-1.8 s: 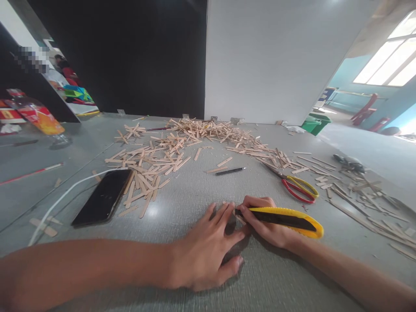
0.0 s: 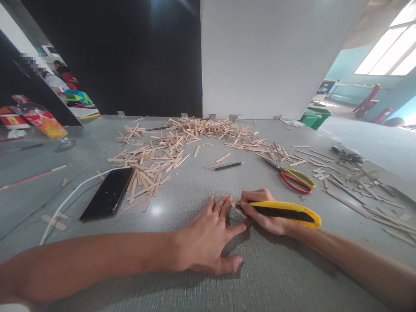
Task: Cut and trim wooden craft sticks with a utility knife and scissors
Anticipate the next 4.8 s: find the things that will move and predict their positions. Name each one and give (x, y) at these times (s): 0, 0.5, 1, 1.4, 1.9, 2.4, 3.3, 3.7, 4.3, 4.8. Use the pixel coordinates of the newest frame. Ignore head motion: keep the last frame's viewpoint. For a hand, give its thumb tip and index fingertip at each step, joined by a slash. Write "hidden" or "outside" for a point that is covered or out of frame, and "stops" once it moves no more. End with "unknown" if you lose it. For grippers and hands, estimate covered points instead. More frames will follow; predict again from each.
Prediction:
yellow and black utility knife: (281, 212) (288, 208) (273, 198) (301, 161) (284, 191) (274, 219) (244, 215) stops
notched wooden craft stick: (234, 206) (230, 214) (225, 224) (228, 158) (221, 174) (234, 199) (233, 213) (233, 212) stops
left hand: (245, 265)/(250, 222) (246, 268)/(252, 219) (210, 220)/(212, 223) (216, 169)/(217, 184) (225, 186)/(228, 189) (233, 205)/(248, 205) (226, 219)/(238, 220) (228, 217)/(236, 222) (227, 219)/(237, 222) (229, 215)/(234, 213)
right hand: (239, 202)/(253, 212) (246, 195)/(248, 208) (251, 181)/(251, 166) (306, 145)/(273, 137) (269, 197)/(256, 187) (281, 234)/(258, 205) (256, 209)/(252, 214) (257, 213)/(253, 217) (256, 210)/(252, 216) (259, 211)/(250, 212)

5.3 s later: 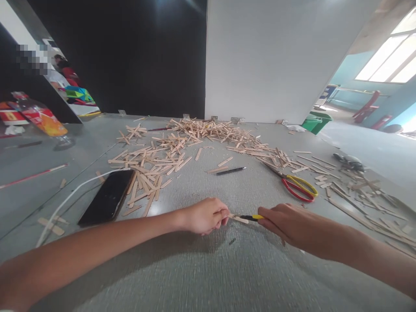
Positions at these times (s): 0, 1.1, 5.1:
yellow and black utility knife: (257, 218) (250, 210) hidden
right hand: (261, 219)/(269, 229) (258, 212)/(260, 215) unknown

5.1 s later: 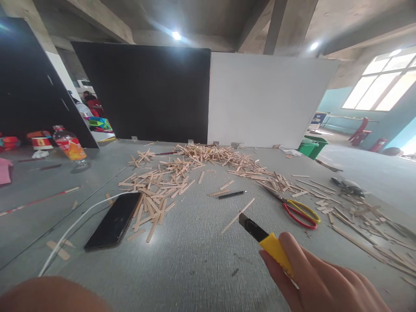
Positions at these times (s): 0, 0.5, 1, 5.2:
notched wooden craft stick: hidden (242, 215) (242, 223) (238, 196)

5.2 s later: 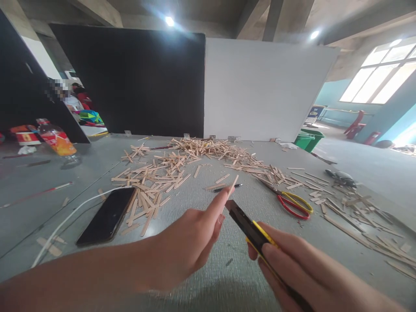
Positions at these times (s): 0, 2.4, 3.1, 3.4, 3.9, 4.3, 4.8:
yellow and black utility knife: (263, 246) (285, 223) (271, 234) (278, 227) (279, 227) (283, 230) (282, 232)
notched wooden craft stick: (231, 189) (214, 192) (226, 227) (229, 226) (237, 210) (235, 221) (243, 246)
left hand: (222, 219)/(233, 189) (219, 193)/(230, 217) (249, 224)/(257, 259) (238, 205)/(255, 233) (226, 208)/(251, 218) (246, 226)/(238, 239) (249, 255)/(240, 270)
right hand: (255, 260)/(249, 264) (272, 222)/(286, 249) (238, 226)/(250, 246) (243, 228)/(252, 242) (250, 221)/(255, 248) (244, 230)/(255, 243) (239, 240)/(255, 240)

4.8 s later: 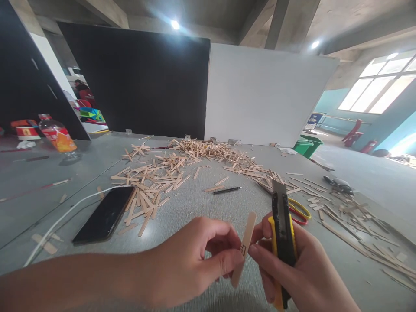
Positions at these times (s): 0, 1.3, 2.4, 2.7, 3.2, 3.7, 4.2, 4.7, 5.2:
yellow and black utility knife: (282, 236) (277, 240) (248, 248) (248, 250) (247, 251) (248, 251) (238, 251) (235, 248) (239, 242)
notched wooden craft stick: (244, 249) (237, 228) (224, 242) (225, 243) (224, 243) (223, 242) (226, 241) stops
left hand: (249, 258)/(240, 272) (247, 228)/(236, 245) (221, 240)/(214, 247) (220, 240)/(215, 247) (220, 242)/(213, 247) (219, 243)/(213, 247) (219, 242)/(212, 247) (224, 244)/(215, 249) (227, 246)/(216, 248)
right hand: (240, 243)/(256, 243) (232, 259)/(255, 260) (249, 254)/(253, 261) (250, 254)/(253, 263) (261, 252)/(253, 262) (264, 254)/(251, 259) (263, 255)/(256, 262) (260, 254)/(255, 263) (258, 243)/(250, 250)

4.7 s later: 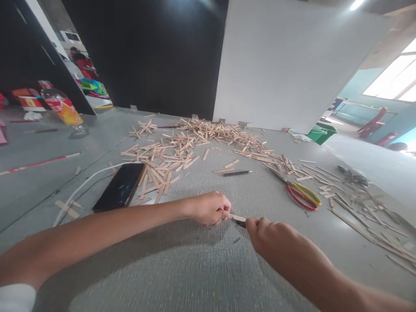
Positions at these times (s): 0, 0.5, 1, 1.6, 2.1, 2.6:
left hand: (234, 221)/(224, 224) (236, 222)/(225, 223) (235, 224)/(229, 223) (225, 221)/(219, 224) (232, 226)/(221, 227) (232, 228)/(224, 227)
right hand: (269, 231)/(262, 238) (266, 222)/(258, 227) (273, 221)/(260, 224) (266, 226)/(260, 237) (271, 231)/(263, 240) (266, 224)/(262, 231)

